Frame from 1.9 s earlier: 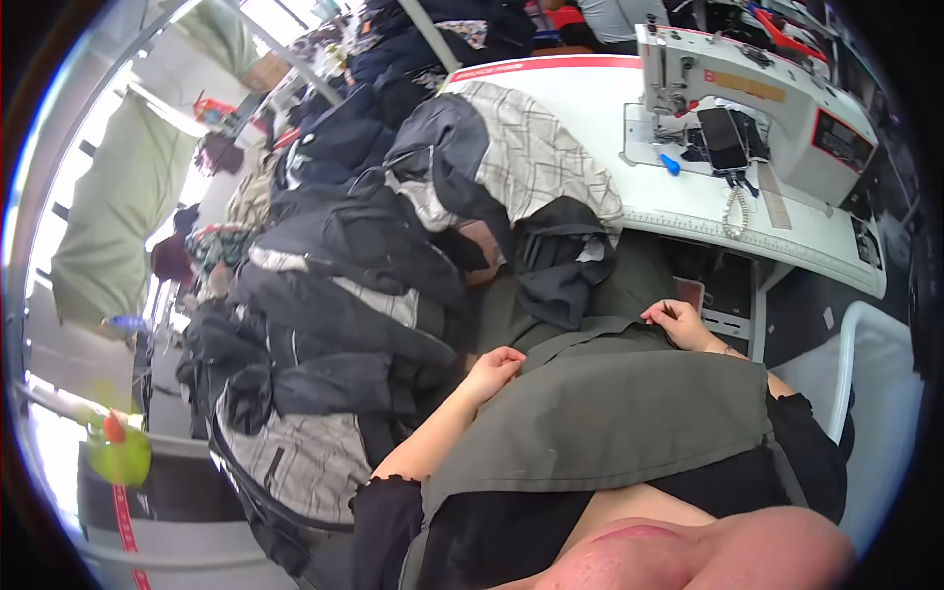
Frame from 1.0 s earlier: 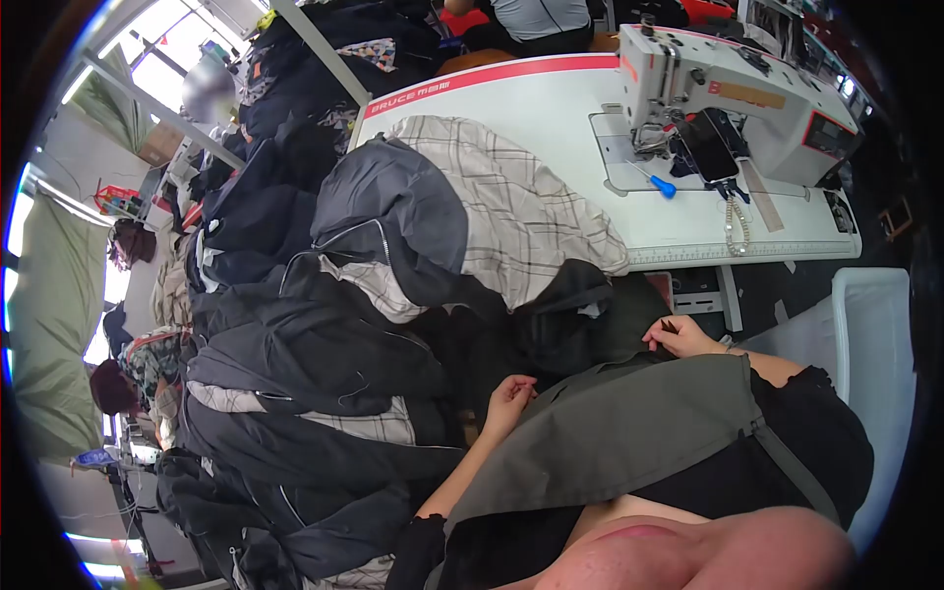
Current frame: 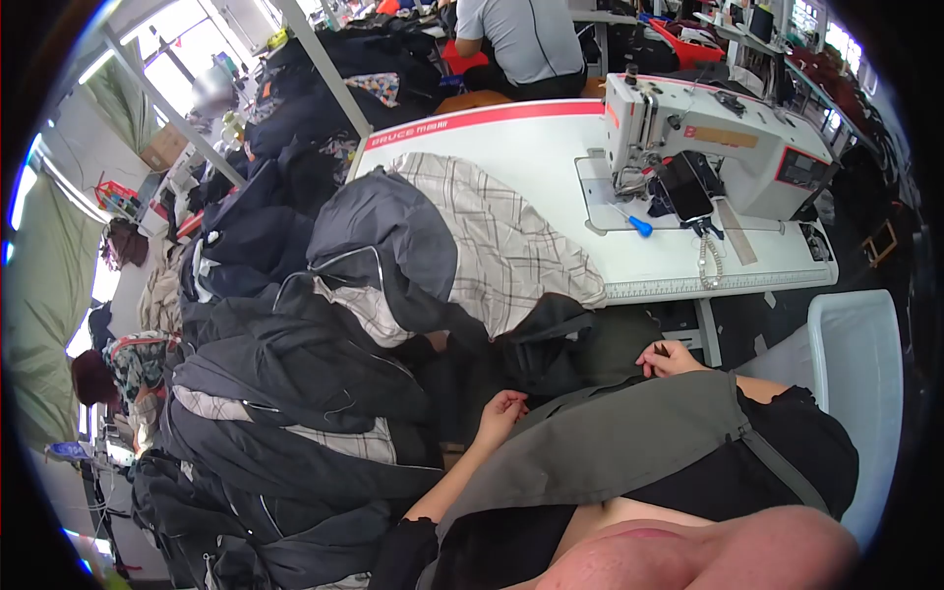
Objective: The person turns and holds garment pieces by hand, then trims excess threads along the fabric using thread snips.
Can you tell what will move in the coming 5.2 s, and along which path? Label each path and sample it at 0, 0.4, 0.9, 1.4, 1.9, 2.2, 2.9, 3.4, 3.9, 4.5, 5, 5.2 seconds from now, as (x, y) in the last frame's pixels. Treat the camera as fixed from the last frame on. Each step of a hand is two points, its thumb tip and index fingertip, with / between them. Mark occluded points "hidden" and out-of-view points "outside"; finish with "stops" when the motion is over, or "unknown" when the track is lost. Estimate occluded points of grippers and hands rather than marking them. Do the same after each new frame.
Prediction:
dark jacket with plaid lining: (454, 265) (454, 265) (452, 270) (461, 271) (459, 288) (464, 304) (485, 318) (485, 318) (485, 318) (485, 318) (469, 307) (472, 311)
black thread snips: (659, 351) (605, 341) (557, 347) (572, 357) (549, 360) (546, 354) (611, 361) (618, 386) (653, 338) (619, 337) (526, 359) (539, 329)
left hand: (520, 401)/(525, 394) (530, 368)/(516, 353) (519, 360)/(513, 358) (475, 368)/(475, 362) (483, 373)/(487, 368) (484, 383)/(486, 382) (552, 471)/(555, 460) (579, 449)/(589, 428) (565, 410)/(564, 395) (469, 388)/(467, 395) (507, 387)/(497, 398) (492, 390)/(489, 391)
right hand: (644, 355)/(640, 364) (590, 360)/(583, 362) (545, 359)/(531, 349) (554, 368)/(545, 367) (531, 370)/(523, 373) (524, 369)/(514, 367) (592, 374)/(583, 374) (604, 402)/(596, 401) (634, 354)/(624, 353) (601, 355)/(594, 358) (517, 375)/(514, 359) (520, 344)/(524, 342)

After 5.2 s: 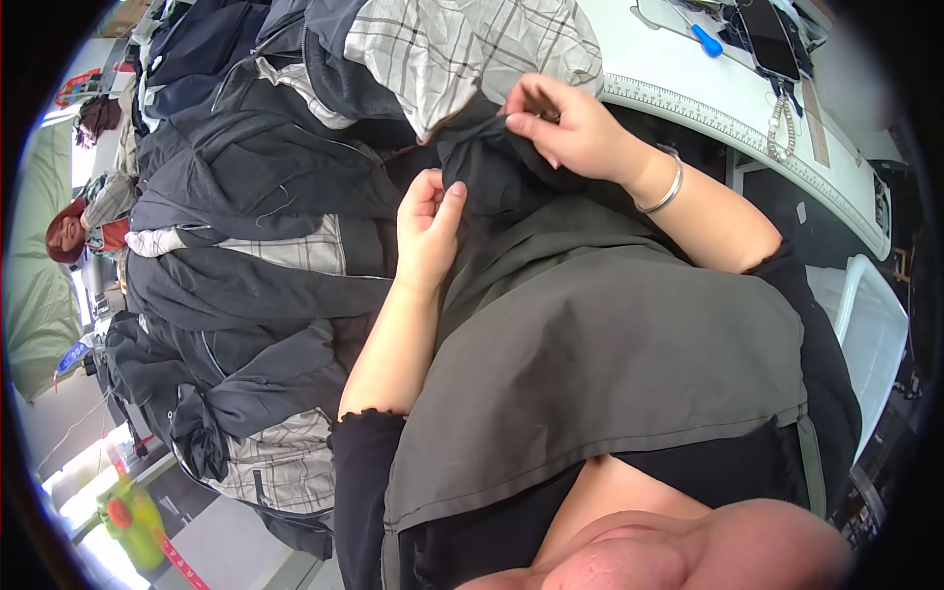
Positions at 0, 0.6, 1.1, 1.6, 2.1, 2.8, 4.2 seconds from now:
dark jacket with plaid lining: (450, 77) (416, 45) (408, 35) (421, 20) (426, 19) (428, 29) (419, 24)
black thread snips: (543, 109) (528, 184) hidden hidden hidden (515, 192) hidden
left hand: (464, 186)/(459, 187) (497, 192)/(487, 183) (501, 195)/(496, 205) (501, 193)/(477, 199) (479, 188)/(470, 199) (490, 189)/(496, 195) (510, 206)/(498, 216)
right hand: (509, 125)/(517, 123) (508, 202)/(512, 182) (517, 198)/(521, 196) (506, 202)/(507, 193) (493, 202)/(496, 195) (497, 224)/(515, 192) (513, 221)/(527, 192)

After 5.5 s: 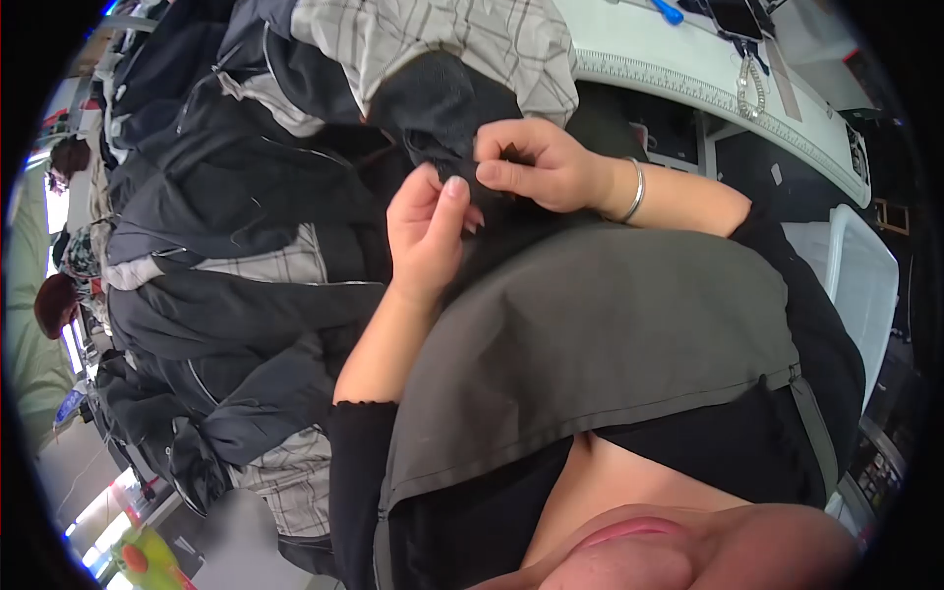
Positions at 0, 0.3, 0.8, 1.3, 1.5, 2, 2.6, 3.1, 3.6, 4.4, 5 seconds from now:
dark jacket with plaid lining: (420, 66) (429, 96) (424, 102) (435, 117) (439, 117) (446, 109) (442, 104) (403, 14) outside (407, 14) (427, 72)
black thread snips: (516, 155) (516, 206) (510, 167) (527, 143) (520, 158) (534, 143) (516, 132) (502, 146) (501, 129) (508, 147) (582, 172)
left hand: (455, 175)/(456, 200) (453, 183)/(439, 197) (468, 181)/(483, 169) (408, 168)/(422, 153) (419, 163)/(433, 152) (429, 176)/(443, 165) (492, 193)/(479, 196) (509, 191)/(462, 195) (479, 197)/(425, 233) (474, 164)/(456, 178) (460, 236)/(445, 244)
right hand: (481, 177)/(500, 182) (482, 214)/(495, 203) (465, 178)/(460, 168) (488, 165)/(492, 160) (490, 190)/(495, 182) (510, 163)/(508, 174) (488, 148)/(503, 165) (481, 174)/(495, 170) (477, 187)/(518, 189) (497, 199)/(513, 131) (549, 179)/(582, 165)

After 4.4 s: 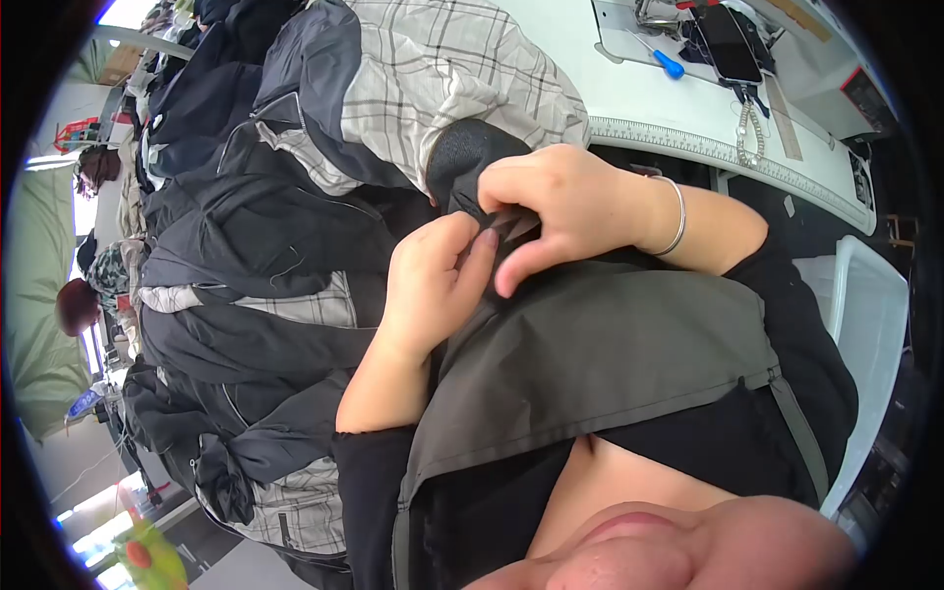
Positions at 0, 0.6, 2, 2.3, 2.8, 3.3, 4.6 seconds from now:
dark jacket with plaid lining: (428, 103) (447, 147) (423, 94) (426, 96) (436, 139) (431, 165) (447, 172)
black thread snips: (515, 226) (583, 237) (651, 68) stops
left hand: (487, 239)/(472, 250) (476, 295)/(463, 303) (503, 253)/(480, 257) (475, 292)/(450, 299) (478, 255)/(460, 250) (477, 298)/(454, 302) (465, 272)/(462, 253)
right hand: (503, 276)/(518, 214) (554, 246)/(584, 233) (496, 271)/(491, 229) (521, 286)/(537, 260) (524, 253)/(521, 234) (517, 273)/(520, 255) (543, 220)/(519, 215)

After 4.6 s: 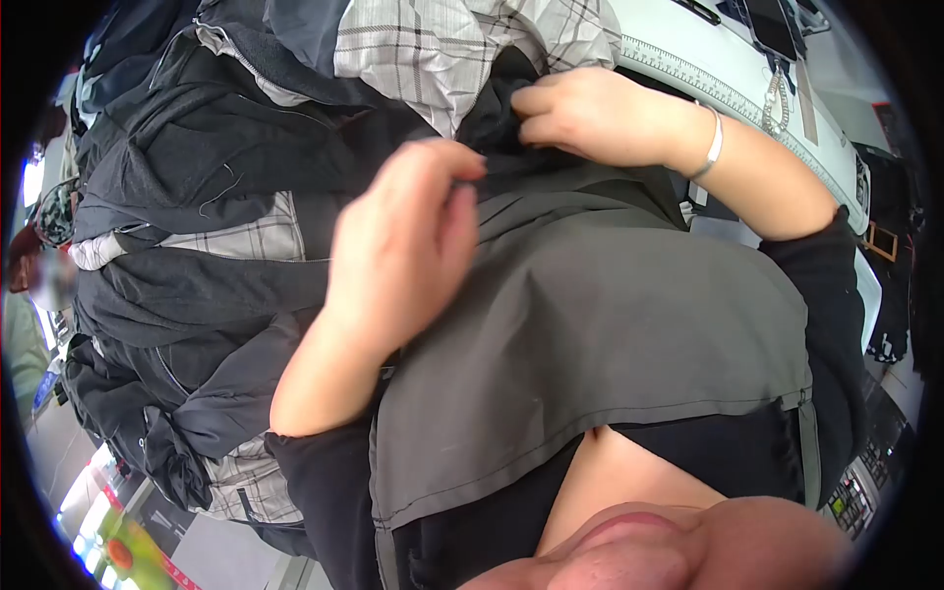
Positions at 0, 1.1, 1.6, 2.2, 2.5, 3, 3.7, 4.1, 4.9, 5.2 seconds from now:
dark jacket with plaid lining: (443, 59) (463, 63) (460, 59) (457, 54) (471, 47) (476, 46) (462, 50) (451, 60) (411, 26) (409, 9)
left hand: (461, 189)/(462, 163) (416, 192)/(399, 178) (339, 136)/(327, 125) (461, 158)/(437, 148) (422, 206)/(426, 182) (428, 182)/(435, 157) (448, 188)/(450, 176) (453, 200)/(460, 187) (414, 171)/(392, 138) (417, 174)/(392, 161)
right hand: (554, 137)/(524, 127) (557, 86)/(557, 76) (567, 72)/(551, 45) (550, 96)/(548, 78) (601, 77)/(603, 70) (580, 107)/(579, 81) (571, 59)/(569, 63) (833, 53)/(829, 64) (841, 156)/(856, 141) (712, 129)/(715, 132)

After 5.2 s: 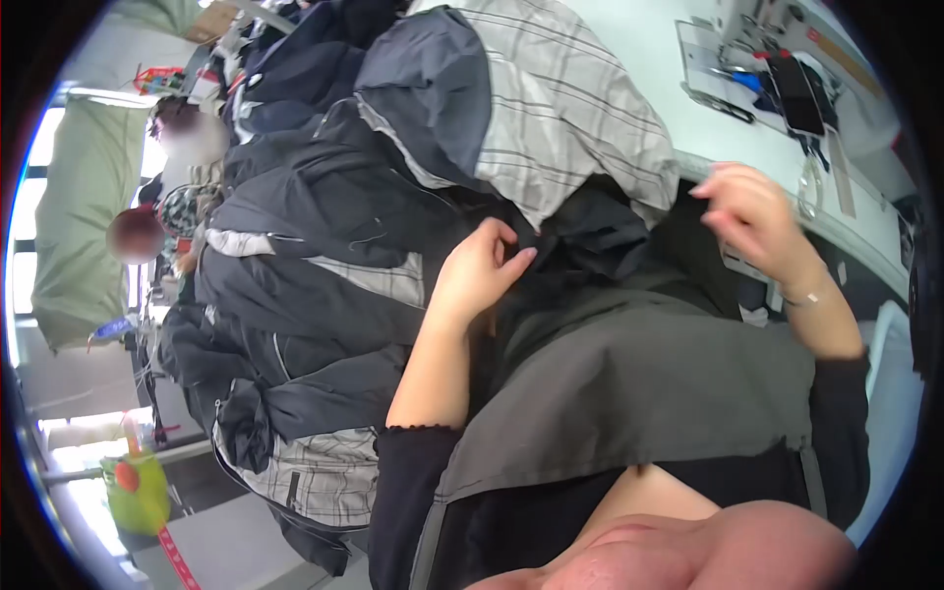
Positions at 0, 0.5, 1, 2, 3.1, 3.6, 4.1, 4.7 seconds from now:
dark jacket with plaid lining: (524, 133) (546, 178) (563, 167) (544, 40) (540, 63) (516, 55) (521, 53) (538, 58)
left hand: (523, 256)/(506, 244) (564, 296)/(545, 285) (524, 216)/(525, 186) outside (587, 177)/(555, 127) (578, 117)/(566, 73) (508, 12)/(503, 4) (564, 123)/(548, 126)
right hand: (716, 216)/(721, 218) (603, 306)/(592, 276) (619, 259)/(605, 261) (612, 56)/(594, 49) (606, 126)/(637, 127) (606, 127)/(634, 130) (612, 135)/(635, 127) (617, 141)/(594, 131)

